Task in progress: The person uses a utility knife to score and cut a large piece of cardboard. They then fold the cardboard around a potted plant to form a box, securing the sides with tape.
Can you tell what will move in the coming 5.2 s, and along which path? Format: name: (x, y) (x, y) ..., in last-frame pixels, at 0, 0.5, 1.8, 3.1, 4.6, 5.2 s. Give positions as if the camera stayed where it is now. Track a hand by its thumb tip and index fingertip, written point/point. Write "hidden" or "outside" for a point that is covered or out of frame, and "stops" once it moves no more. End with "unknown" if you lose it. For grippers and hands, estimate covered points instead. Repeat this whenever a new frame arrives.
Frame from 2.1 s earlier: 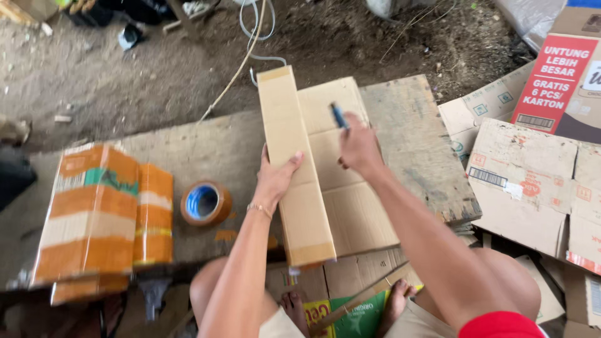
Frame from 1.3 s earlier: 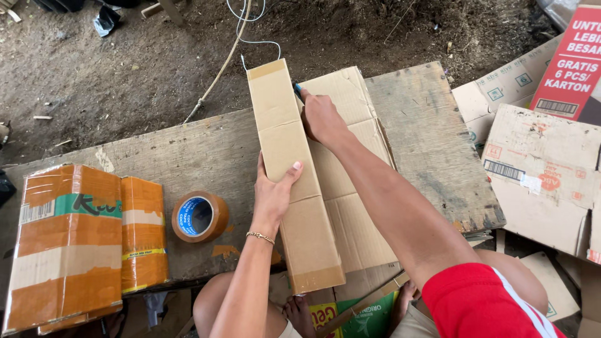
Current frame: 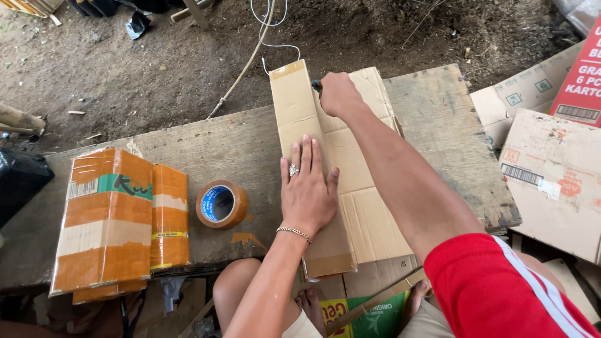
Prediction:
blue utility knife: (317, 86) (316, 88) (336, 168) (363, 272) (326, 96) (318, 90)
left hand: (334, 172)/(313, 143) (322, 170)/(315, 145) (323, 160)/(311, 139) (326, 157)/(311, 136) (328, 182)/(306, 146) (328, 183)/(307, 145)
right hand: (327, 96)/(324, 95) (327, 98)/(324, 98) (348, 180)/(336, 172) (374, 293)/(365, 269) (329, 105)/(331, 92) (327, 100)/(322, 95)

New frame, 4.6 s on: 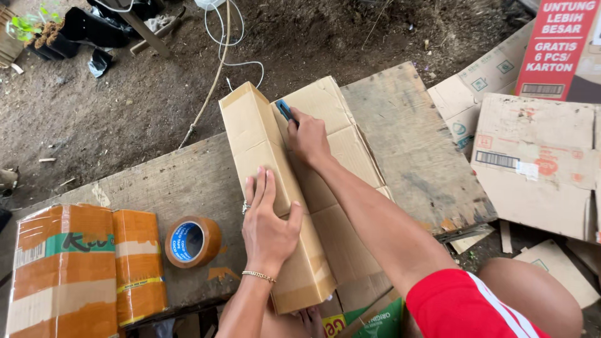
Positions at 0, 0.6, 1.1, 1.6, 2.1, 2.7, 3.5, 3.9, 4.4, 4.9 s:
blue utility knife: (286, 113) (277, 108) (282, 126) (288, 144) (307, 199) (332, 274) (405, 191) (434, 184) stops
left hand: (295, 204)/(268, 171) (296, 205)/(268, 170) (298, 205)/(268, 170) (297, 202)/(268, 169) (295, 200)/(266, 168) (294, 198)/(266, 165) (282, 186)/(269, 162) (285, 188)/(282, 180) (282, 188)/(262, 171) (257, 204)/(256, 182)
right hand: (290, 121)/(291, 108) (288, 117)/(283, 111) (282, 108)/(281, 107) (305, 152)/(302, 147) (324, 207)/(324, 204) (354, 293)/(347, 285) (415, 224)/(414, 194) (378, 187)/(380, 170) (290, 160)/(302, 174) (286, 170)/(318, 178)

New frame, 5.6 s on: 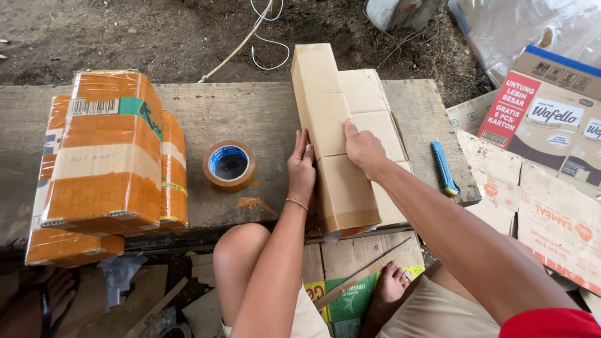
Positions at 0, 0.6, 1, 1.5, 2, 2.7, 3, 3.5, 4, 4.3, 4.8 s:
blue utility knife: (444, 168) (444, 168) (444, 168) (444, 168) (444, 168) (444, 168) (444, 168) (444, 168) (444, 168) (437, 157) (404, 146)
folded brown cardboard sheet: (338, 141) (345, 139) (354, 138) (364, 139) (366, 138) (377, 142) (369, 138) (337, 134) (342, 135) stops
left hand: (309, 145)/(306, 131) (319, 142)/(323, 134) (340, 136)/(335, 124) (355, 135)/(340, 121) (357, 135)/(333, 124) (372, 138)/(345, 119) (367, 134)/(342, 119) (339, 132)/(305, 114) (349, 135)/(346, 113) (352, 136)/(346, 115) (354, 135)/(351, 108)
right hand: (350, 123)/(357, 143) (371, 126)/(360, 145) (383, 129)/(379, 142) (386, 129)/(381, 144) (383, 132)/(381, 144) (394, 140)/(386, 150) (382, 140)/(384, 139) (347, 139)/(348, 137) (395, 142)/(390, 138) (424, 168)/(440, 156) (406, 146)/(394, 140)

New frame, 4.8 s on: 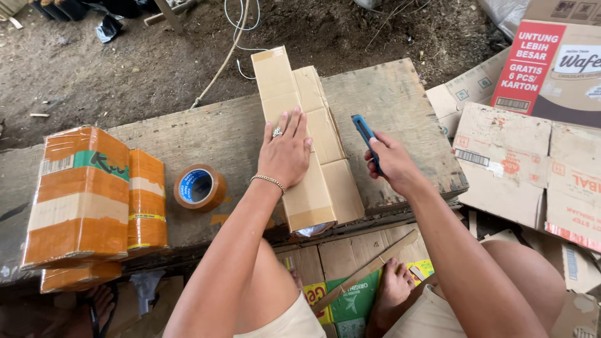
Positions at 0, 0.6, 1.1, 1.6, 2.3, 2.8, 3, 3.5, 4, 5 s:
blue utility knife: (368, 141) (384, 119) (390, 128) (390, 128) (390, 128) (390, 128) (390, 128) (390, 128) (390, 128) (369, 125)
left hand: (309, 140)/(303, 113) (300, 135)/(283, 105) (305, 139)/(266, 120) (248, 74)/(258, 66) (269, 96)/(260, 85) (303, 163)/(273, 146) (303, 161)/(273, 129) (303, 161)/(310, 135) (303, 138)/(301, 130) (305, 135)/(300, 111)
right hand: (373, 140)/(364, 134) (385, 137)/(398, 132) (285, 78)/(290, 71) (291, 81)/(295, 62) (290, 80)/(290, 62) (300, 88)/(295, 82) (316, 136)/(311, 125) (312, 206)/(325, 174) (308, 204)/(322, 173) (375, 125)/(368, 130)

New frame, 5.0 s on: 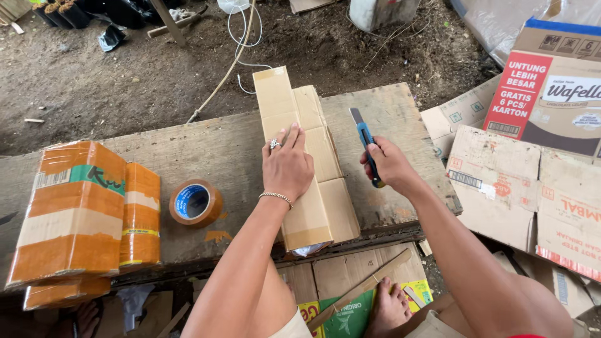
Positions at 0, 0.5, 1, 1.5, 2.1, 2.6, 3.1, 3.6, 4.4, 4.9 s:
blue utility knife: (367, 146) (343, 162) (331, 157) (305, 97) (299, 93) (297, 89) (298, 93) (304, 116) (319, 165) (331, 205)
right hand: (373, 146)/(366, 150) (343, 164)/(338, 168) (330, 166)/(330, 149) (311, 110)/(309, 96) (307, 103)/(302, 99) (309, 101)/(307, 105) (310, 106)/(309, 110) (315, 126)/(315, 131) (330, 174)/(331, 182) (346, 221)/(332, 212)

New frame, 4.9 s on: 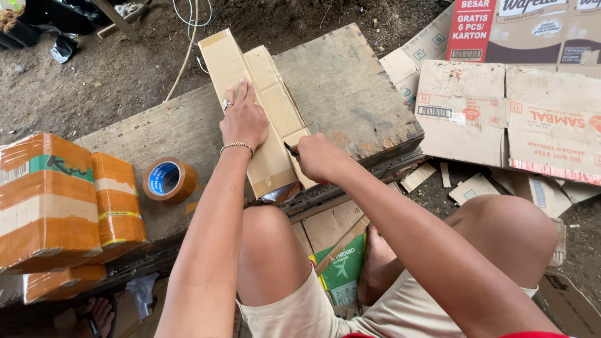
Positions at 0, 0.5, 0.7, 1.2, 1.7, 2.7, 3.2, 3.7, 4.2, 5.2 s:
blue utility knife: (293, 151) (313, 188) (315, 196) (321, 132) (262, 69) (247, 57) (262, 82) (301, 158) (373, 190) (333, 93)
left hand: (255, 103)/(247, 81) (254, 103)/(246, 81) (254, 102)/(247, 81) (254, 108)/(247, 85) (258, 110)/(249, 87) (259, 113)/(250, 88) (258, 107)/(249, 84) (256, 105)/(249, 83) (269, 101)/(252, 80) (260, 115)/(252, 94)
right hand: (313, 165)/(300, 160) (323, 198)/(313, 188) (330, 208)/(320, 195) (327, 143)/(324, 129) (266, 76)/(266, 67) (263, 62)/(263, 65) (282, 92)/(283, 93) (311, 164)/(310, 164) (386, 197)/(373, 188) (268, 146)/(277, 118)

